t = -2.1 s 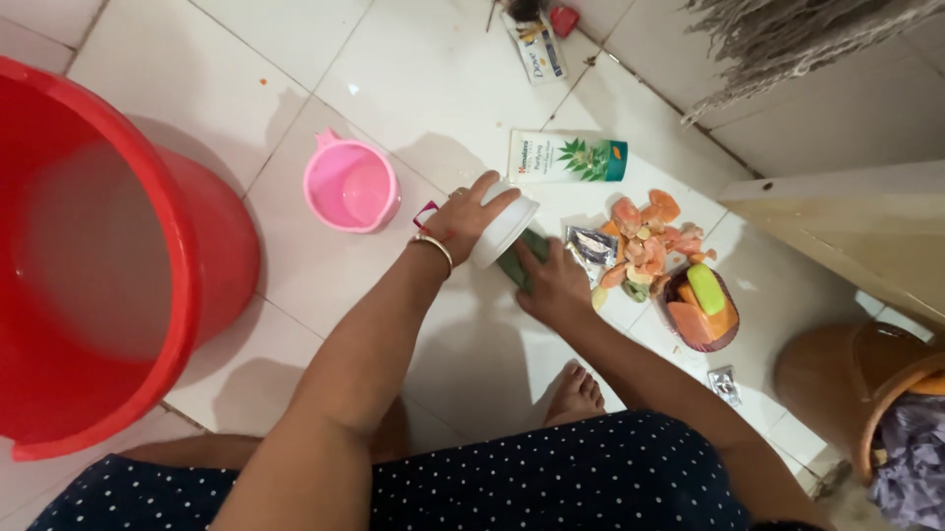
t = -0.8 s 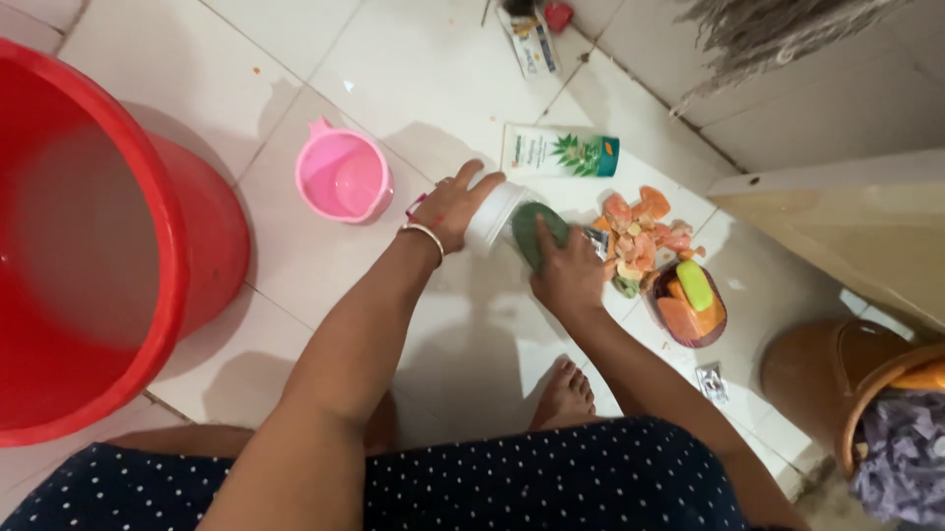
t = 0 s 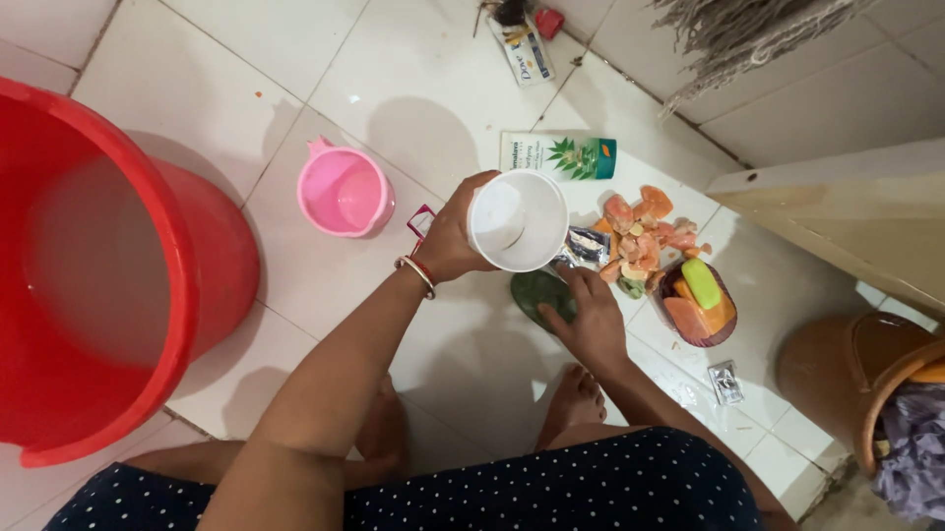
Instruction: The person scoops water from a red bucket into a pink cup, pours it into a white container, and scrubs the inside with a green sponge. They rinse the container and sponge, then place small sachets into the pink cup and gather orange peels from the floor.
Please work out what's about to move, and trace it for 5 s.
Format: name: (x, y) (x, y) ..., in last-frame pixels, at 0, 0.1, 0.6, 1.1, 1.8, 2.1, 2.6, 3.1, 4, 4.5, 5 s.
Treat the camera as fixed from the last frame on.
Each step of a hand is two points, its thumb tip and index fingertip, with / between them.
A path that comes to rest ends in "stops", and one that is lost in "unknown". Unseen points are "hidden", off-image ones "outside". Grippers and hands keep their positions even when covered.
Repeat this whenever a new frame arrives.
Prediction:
white plastic container: (517, 220) (520, 227) (514, 247) (516, 244) (510, 248) (507, 242) (504, 232) (510, 233) (507, 213) (512, 209) (531, 200)
green oval scrubber: (540, 298) (537, 300) (555, 307) (515, 275) (519, 273) (516, 263) (574, 241) (520, 260) (528, 229) (528, 203) (525, 199)
left hand: (511, 266)/(498, 178) (514, 265)/(502, 180) (501, 268)/(505, 203) (494, 267)/(523, 217) (500, 259)/(524, 224) (494, 270)/(515, 209) (484, 262)/(496, 193) (483, 250)/(511, 198) (475, 177)/(508, 176) (470, 161)/(517, 166) (475, 162)/(525, 171)
right hand: (542, 313)/(560, 268) (537, 320)/(554, 268) (554, 343)/(562, 284) (514, 292)/(521, 253) (519, 294)/(513, 247) (508, 290)/(505, 259) (580, 291)/(592, 238) (512, 279)/(513, 247) (534, 262)/(517, 213) (540, 252)/(525, 196) (520, 250)/(524, 192)

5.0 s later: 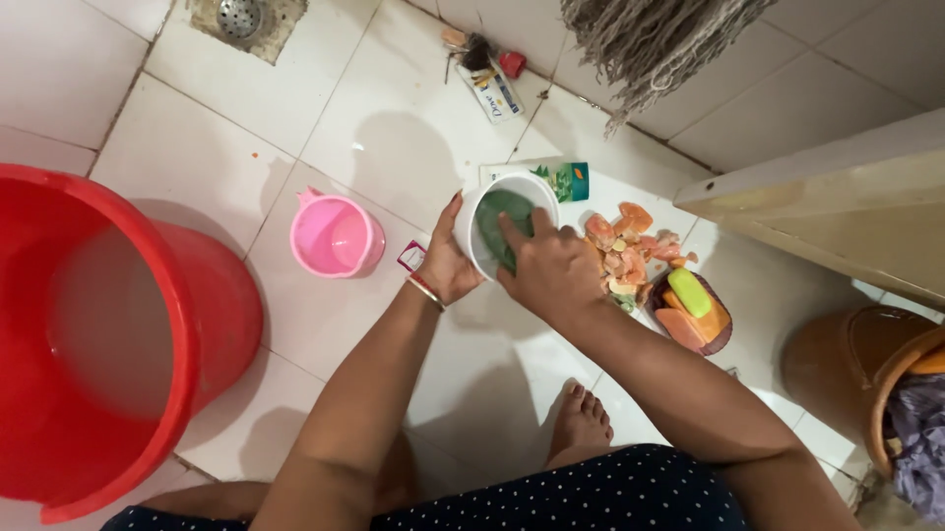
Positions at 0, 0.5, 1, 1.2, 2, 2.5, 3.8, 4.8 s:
white plastic container: (511, 226) (518, 231) (511, 254) (519, 242) (498, 244) (490, 242) (516, 243) (491, 252)
green oval scrubber: (502, 226) (508, 231) (497, 265) (505, 244) (558, 291) (529, 307) stops
pink plastic mug: (335, 236) (335, 236) (335, 236) (335, 236) (335, 236) (335, 236) hidden (18, 273)
left hand: (454, 194)/(503, 199) (472, 201)/(521, 212) (471, 217)/(522, 230) (475, 217)/(527, 227) (456, 205)/(497, 208) (441, 200)/(485, 202) unknown
right hand: (502, 274)/(502, 219) (504, 275)/(518, 223) (511, 299)/(511, 264) (516, 292)/(516, 251) (587, 339)/(559, 291) (532, 334)/(548, 294) (532, 284)/(552, 276) (517, 286)/(528, 252)

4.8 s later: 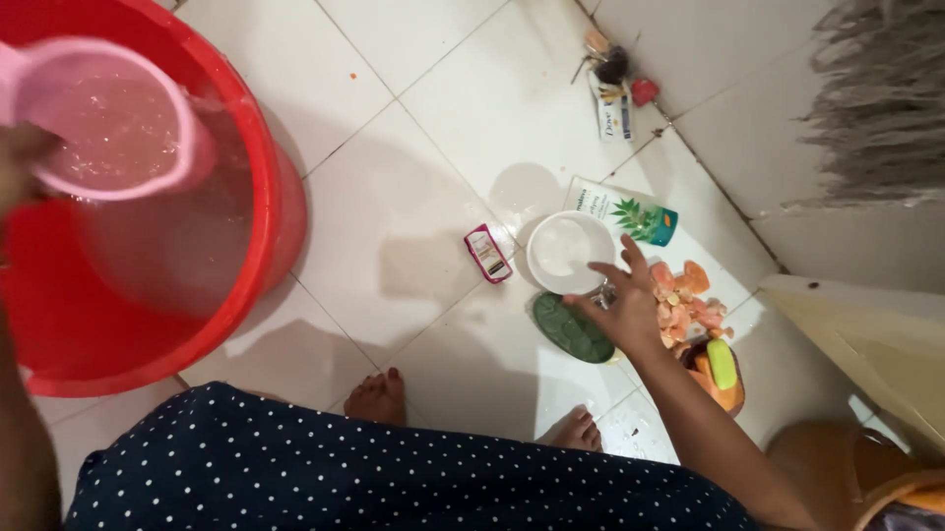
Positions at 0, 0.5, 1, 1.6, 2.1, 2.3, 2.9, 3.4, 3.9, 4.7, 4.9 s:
white plastic container: (570, 252) (570, 252) (570, 252) (573, 254) (575, 256) (558, 218) (526, 164) (553, 223) (551, 237) (592, 248) (584, 268)
green oval scrubber: (571, 327) (571, 327) (571, 327) (571, 327) (571, 327) (571, 327) (571, 327) (571, 327) (571, 327) (603, 289) (648, 259)
pink plastic mug: (106, 121) (494, 214) (610, 205) (661, 207) (751, 215) (750, 224) (717, 235) (739, 206) (727, 206) stops
left hand: (176, 248)/(169, 216) (439, 164)/(469, 138) (573, 170)/(589, 144) (585, 202)/(593, 209) (565, 295)/(566, 291) (558, 250)/(560, 235) (488, 124)/(495, 146) (541, 209)/(543, 203) (541, 222)/(540, 222) (573, 250)/(592, 237) (576, 256)/(592, 243)
right hand: (574, 297)/(596, 268) (600, 225)/(583, 231) (584, 262)/(632, 206) (638, 267)/(663, 259) (683, 265)/(727, 261) (689, 267)/(729, 266) (672, 274)/(710, 270) (684, 240)/(720, 238) (605, 283)/(641, 257) (587, 311)/(621, 253) (610, 289)/(647, 237)

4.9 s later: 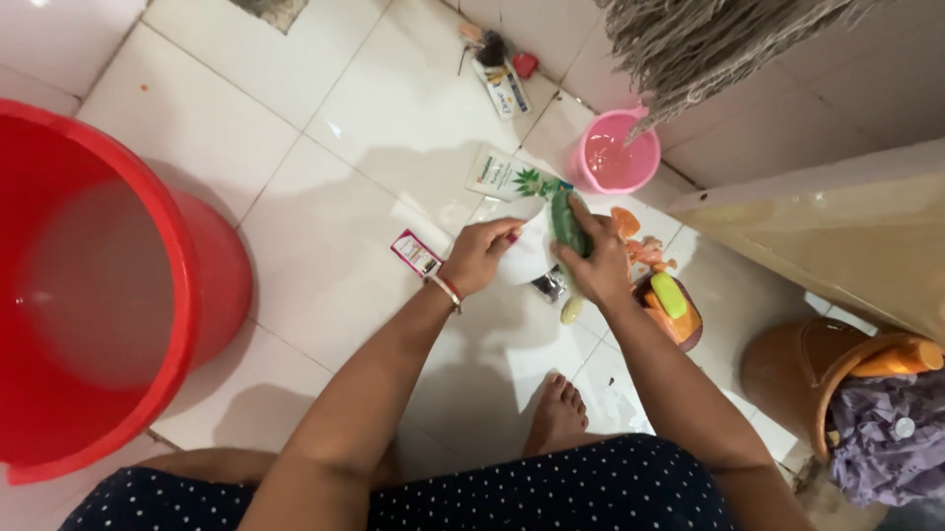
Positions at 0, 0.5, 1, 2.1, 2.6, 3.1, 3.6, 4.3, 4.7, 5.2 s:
white plastic container: (526, 246) (523, 225) (500, 256) (512, 222) (484, 199) (497, 243) (487, 222) (469, 184) (452, 198) (510, 285)
green oval scrubber: (569, 224) (550, 233) (528, 245) (561, 236) (529, 316) (529, 351) stops
pink plastic mug: (616, 152) (616, 152) (616, 152) (616, 152) (616, 152) (613, 166) (582, 181) (623, 159) stops
left hand: (507, 238)/(520, 222) (506, 236)/(520, 211) (502, 284)/(500, 253) (503, 220)/(507, 208) (480, 246)/(490, 235) (477, 229)/(476, 216) (519, 238)/(512, 232) (454, 239)/(463, 230) (445, 252)/(451, 245) (506, 251)/(505, 241)
right hand: (544, 261)/(564, 204) (546, 256)/(564, 204) (517, 272)/(527, 220) (553, 242)/(578, 200) (514, 341)/(534, 286) (594, 206)/(619, 195) (585, 226)/(601, 215) (602, 231)/(626, 204) (597, 230)/(616, 203) (513, 236)/(498, 226)

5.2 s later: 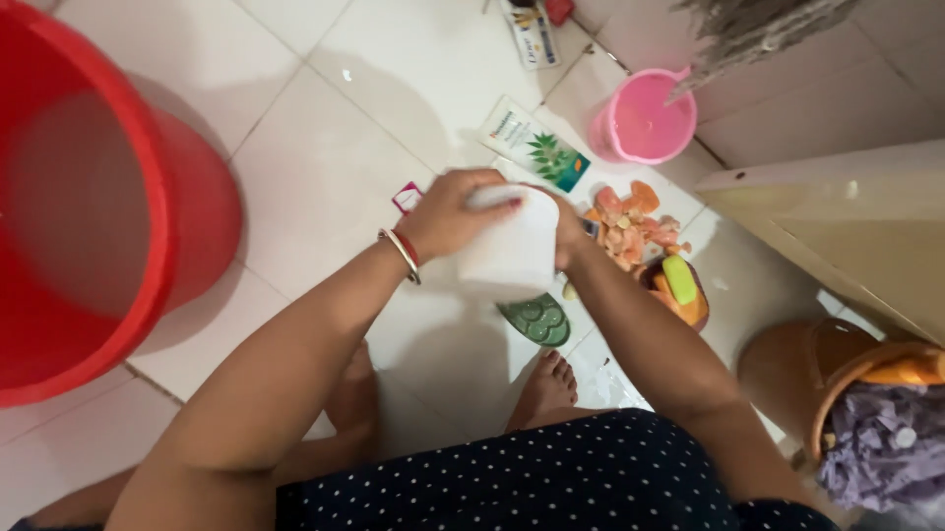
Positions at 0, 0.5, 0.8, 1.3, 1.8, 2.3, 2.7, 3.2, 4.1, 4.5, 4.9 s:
white plastic container: (509, 240) (466, 171) (495, 172) (482, 185) (482, 185) (482, 185) (482, 185) (482, 185) (482, 185) (528, 155) (585, 109)
pink plastic mug: (647, 117) (647, 117) (647, 117) (647, 117) (647, 117) (647, 117) (638, 124) (392, 141) (158, 186) outside (448, 163)
silver foil sachet: (567, 228) (567, 228) (567, 228) (573, 232) (547, 239) (516, 217) hidden hidden hidden hidden hidden
left hand: (509, 203)/(508, 193) (463, 133)/(458, 140) (480, 212)/(486, 214) (487, 201)/(490, 169) (530, 228)/(547, 216) (499, 205)/(514, 182) (424, 133)/(412, 157) (326, 149)/(289, 92) (76, 166)/(47, 148) (294, 304)/(286, 267) (414, 176)/(418, 131)
right hand: (516, 192)/(501, 180) (530, 288)/(526, 275) (568, 244)/(581, 208) (571, 228)/(572, 232) (535, 242)/(532, 245) (549, 224)/(547, 231) (628, 172)/(645, 150) (443, 198)/(443, 162) (524, 222)/(516, 165) (542, 204)/(550, 181) (588, 175)/(593, 169)

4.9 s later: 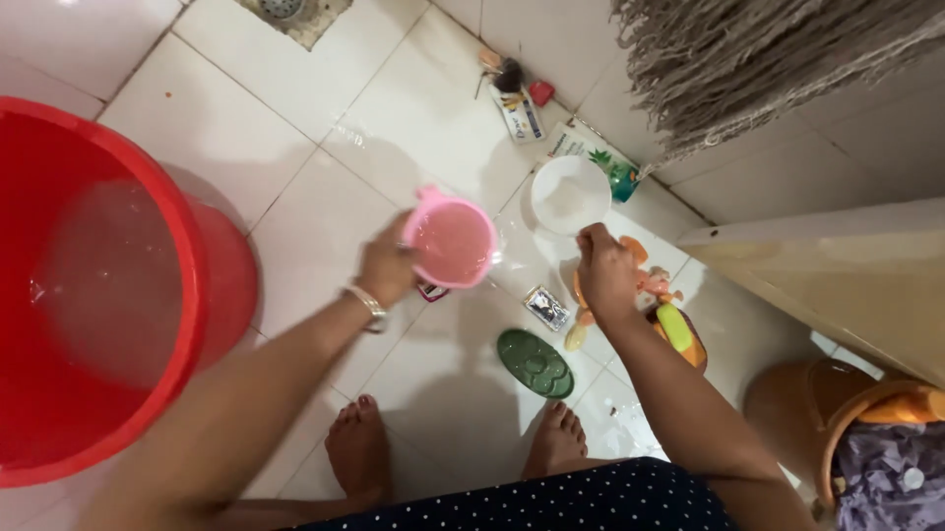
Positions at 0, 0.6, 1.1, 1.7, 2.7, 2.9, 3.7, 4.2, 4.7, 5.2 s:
pink plastic mug: (449, 242) (499, 245) stops
silver foil sachet: hidden hidden (507, 236) (508, 228) (506, 250) (504, 250) (509, 244) (467, 234) (503, 245) (505, 243)
left hand: (418, 251)/(420, 210) (514, 245)/(512, 228) (506, 246)/(501, 206) (493, 228)/(496, 223) (499, 244)/(497, 232) (487, 235)/(491, 229) (488, 233)/(490, 231) (446, 236)/(459, 216) (481, 238)/(482, 231) (483, 238)/(491, 231)
right hand: (580, 240)/(585, 234) (539, 243)/(542, 229) (531, 238)/(521, 231) (526, 230)/(527, 234) (528, 227)/(519, 250) (517, 234)/(505, 237) (544, 204)/(532, 221) (493, 240)/(479, 230) (511, 228)/(503, 228) (523, 226)/(516, 239)

